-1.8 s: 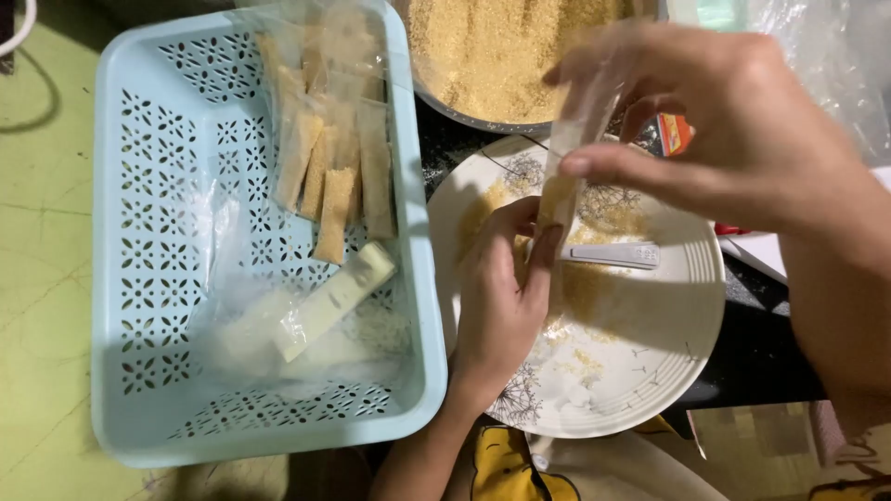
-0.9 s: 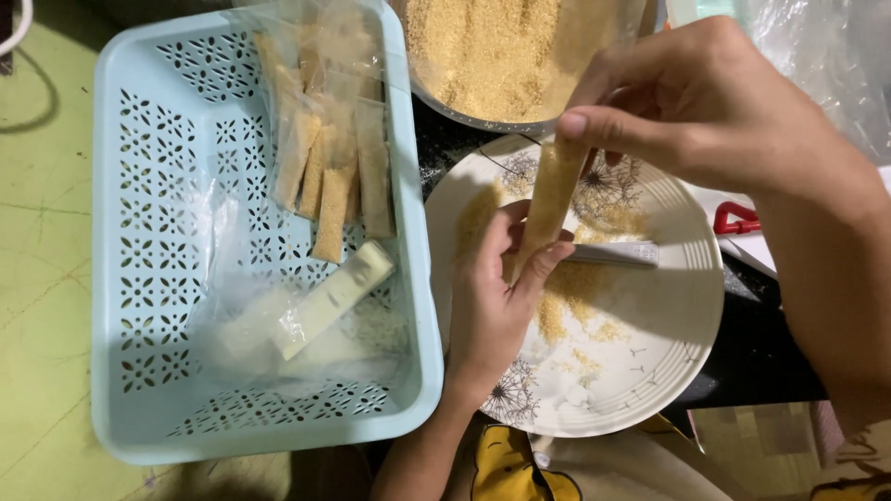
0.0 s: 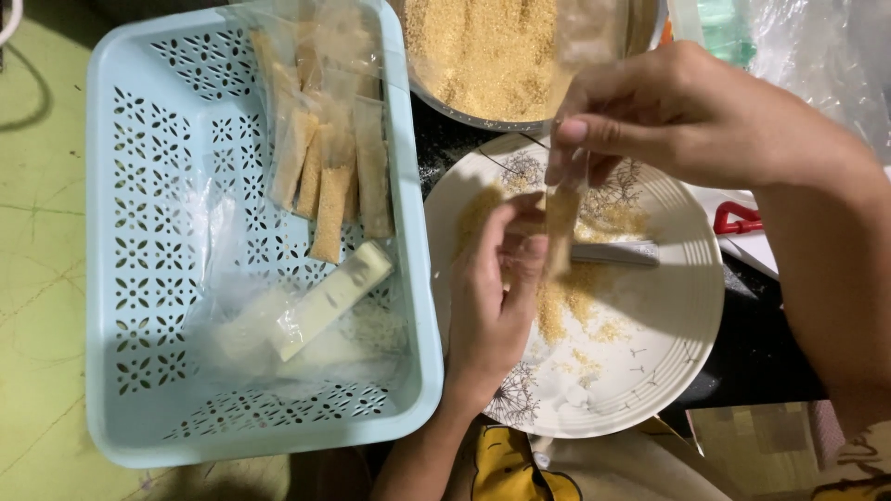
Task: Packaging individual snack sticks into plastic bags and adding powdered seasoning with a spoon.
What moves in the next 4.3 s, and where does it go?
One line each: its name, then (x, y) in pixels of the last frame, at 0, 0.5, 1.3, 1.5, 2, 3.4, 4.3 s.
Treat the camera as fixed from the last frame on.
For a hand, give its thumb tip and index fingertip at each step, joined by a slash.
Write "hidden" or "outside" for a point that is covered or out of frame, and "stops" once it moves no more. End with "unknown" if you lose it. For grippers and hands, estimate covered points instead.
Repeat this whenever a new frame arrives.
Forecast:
narrow plastic sachet filled with golden granules: (565, 188) (551, 210) (595, 155) (601, 156) (559, 291) (542, 347) (547, 347)
left hand: (537, 244)/(546, 208) (562, 251)/(557, 264) (542, 268)/(532, 246) (544, 259)/(528, 254) (560, 265)/(531, 212) (495, 262)/(507, 248) (531, 257)/(526, 262)
right hand: (572, 144)/(567, 172) (553, 179)/(535, 172) (628, 67)/(622, 100) (635, 65)/(627, 100) (554, 311)/(528, 305) (586, 240)/(565, 229) (611, 220)/(580, 196)

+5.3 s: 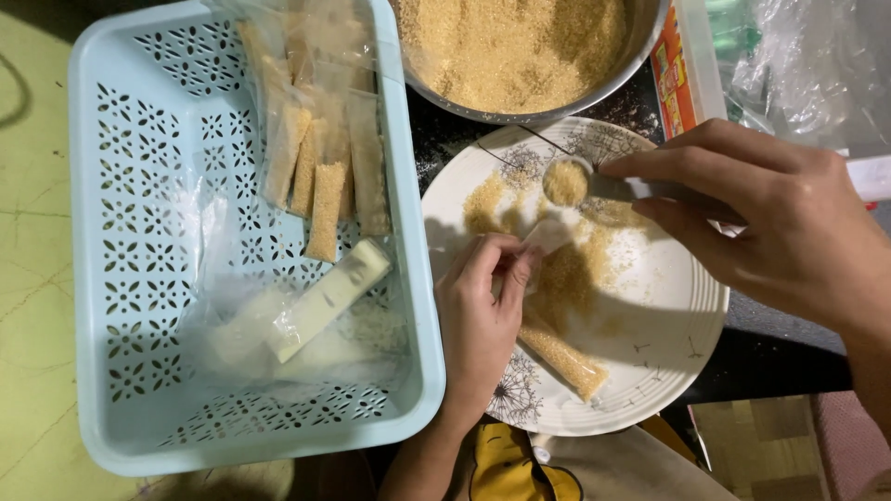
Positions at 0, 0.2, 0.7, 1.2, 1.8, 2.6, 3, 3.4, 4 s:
small grey measuring spoon: (620, 188) (611, 197) (595, 200) (581, 211) (570, 219) (594, 190) (608, 158) (577, 234) (601, 259)
left hand: (535, 258)/(521, 255) (529, 256)/(520, 257) (531, 260)/(514, 270) (541, 258)/(527, 240) (547, 268)/(539, 258) (539, 255)/(527, 238) (535, 256)/(526, 246) (538, 255)/(525, 239) (554, 264)/(536, 234)
right hand: (640, 198)/(609, 168) (643, 204)/(611, 176) (640, 190)/(603, 184) (651, 188)/(604, 196) (655, 254)/(591, 217) (671, 185)/(622, 164) (660, 160)/(637, 139) (600, 254)/(576, 207) (594, 200)/(584, 202)

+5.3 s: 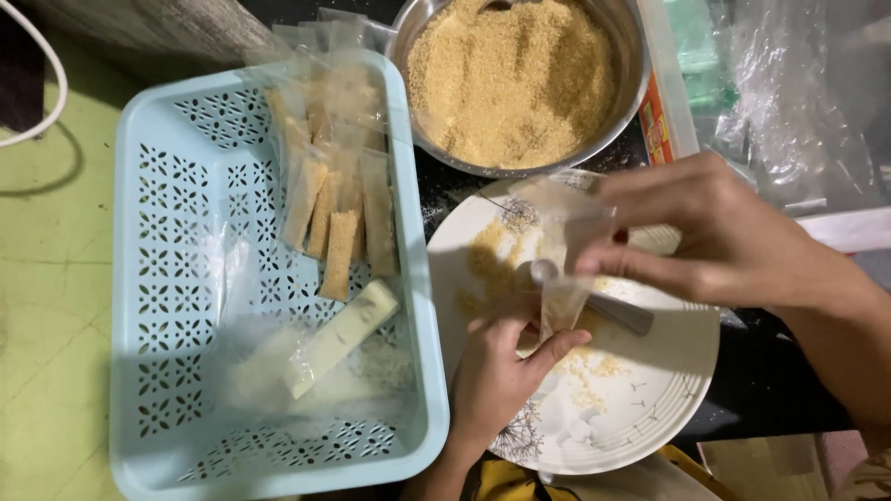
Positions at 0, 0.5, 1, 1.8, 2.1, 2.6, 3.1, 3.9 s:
narrow plastic sachet filled with golden granules: (564, 285) (570, 285) (551, 274) (566, 258) (595, 254) (340, 216) (315, 220) (315, 225)
clear pack of empty plastic sachets: (334, 348) (334, 348) (334, 348) (334, 348) (334, 348) (334, 348) (334, 348) (339, 331)
left hand: (585, 340)/(548, 336) (581, 341)/(552, 323) (559, 323)/(522, 343) (539, 321)/(535, 318) (554, 342)/(557, 295) (279, 330)/(282, 289) (303, 327)/(300, 290) (319, 342)/(315, 298)
right hand: (583, 267)/(573, 266) (577, 268)/(565, 280) (566, 238)/(561, 246) (577, 266)/(563, 263) (604, 257)/(580, 247) (345, 177)/(349, 175) (341, 149)/(317, 134) (389, 335)/(387, 330)

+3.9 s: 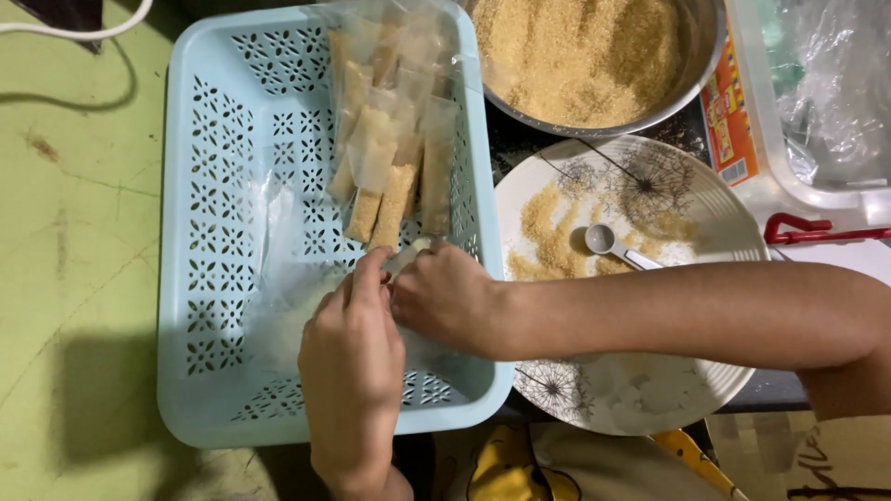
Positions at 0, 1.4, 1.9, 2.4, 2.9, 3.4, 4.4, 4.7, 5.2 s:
clear pack of empty plastic sachets: (397, 285) (420, 297) (423, 294) (383, 308) (376, 314) (390, 311) stops
narrow clear plastic sachet: hidden (515, 259) (492, 278) (516, 260) (592, 303) (629, 317) hidden hidden (620, 276)
left hand: (381, 293)/(379, 249) (468, 292)/(465, 289) (489, 296)/(476, 263) (467, 316)/(449, 295) (452, 295)/(427, 254) (600, 352)/(624, 288) (615, 238)/(624, 215) (642, 246)/(628, 221) (624, 244)/(632, 221)
right hand: (434, 299)/(430, 295) (565, 235)/(548, 233) (511, 285)/(515, 275) (573, 241)/(566, 243) (675, 292)/(648, 293) (701, 372)/(652, 324) (635, 322)/(632, 282) (618, 273)/(635, 278) (621, 309)/(637, 327)

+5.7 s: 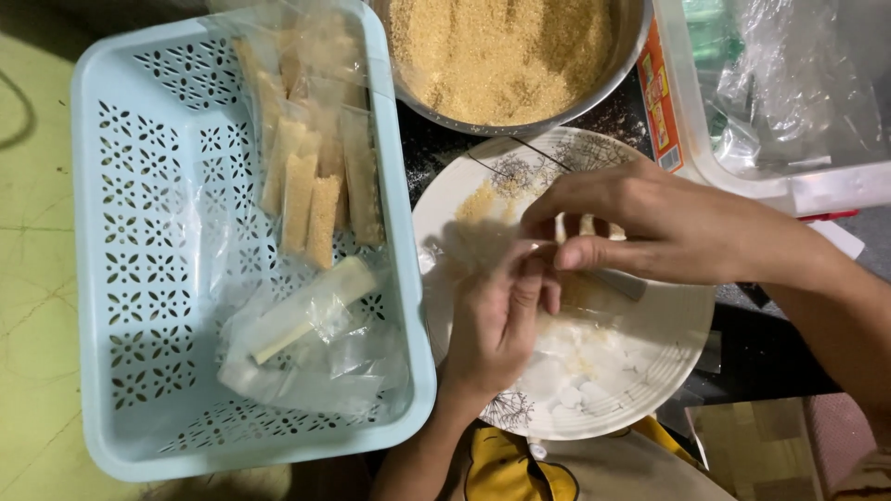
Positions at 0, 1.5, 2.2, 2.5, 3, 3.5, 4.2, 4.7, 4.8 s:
narrow clear plastic sachet: (536, 253) (575, 184) (558, 213) (535, 247) (560, 201) (585, 154) (528, 254) (542, 251) (553, 260)
left hand: (533, 274)/(562, 268) (568, 293)/(629, 267) (557, 270)/(557, 255) (522, 256)/(537, 239) (547, 307)/(537, 225) (628, 360)/(649, 297) (506, 255)/(522, 232) (555, 273)/(547, 269) (562, 272)/(560, 261)
right hand: (557, 261)/(523, 239) (608, 157)/(577, 115) (570, 193)/(542, 178) (532, 267)/(493, 255) (561, 180)/(459, 258) (589, 115)/(554, 71) (527, 276)/(538, 220) (559, 273)/(546, 238) (577, 269)/(559, 229)

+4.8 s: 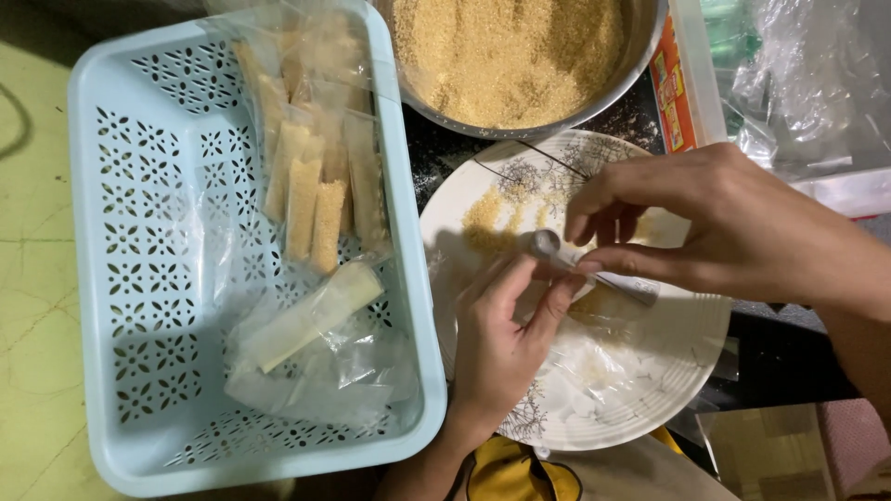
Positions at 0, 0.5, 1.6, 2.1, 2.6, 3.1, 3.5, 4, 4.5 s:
small grey measuring spoon: (596, 273) (596, 273) (596, 273) (566, 224) (614, 89) (566, 61) (557, 25) (551, 61) (609, 145)
narrow clear plastic sachet: (565, 267) (575, 278) (542, 251) (538, 252) (543, 253) (540, 263) (534, 253) (525, 250) (538, 240)
left hand: (575, 281)/(571, 268) (576, 287)/(574, 278) (548, 274)/(537, 260) (558, 275)/(544, 257) (555, 269)/(545, 264) (568, 277)/(547, 251) (551, 267)/(539, 248) (538, 261)/(529, 246) (533, 264)/(525, 241)
right hand: (591, 278)/(572, 236) (608, 251)/(593, 247) (593, 223)/(601, 214) (588, 243)/(605, 229) (649, 91)/(626, 79) (612, 52)/(579, 67) (609, 10)/(559, 19) (583, 56)/(557, 61) (623, 169)/(594, 142)

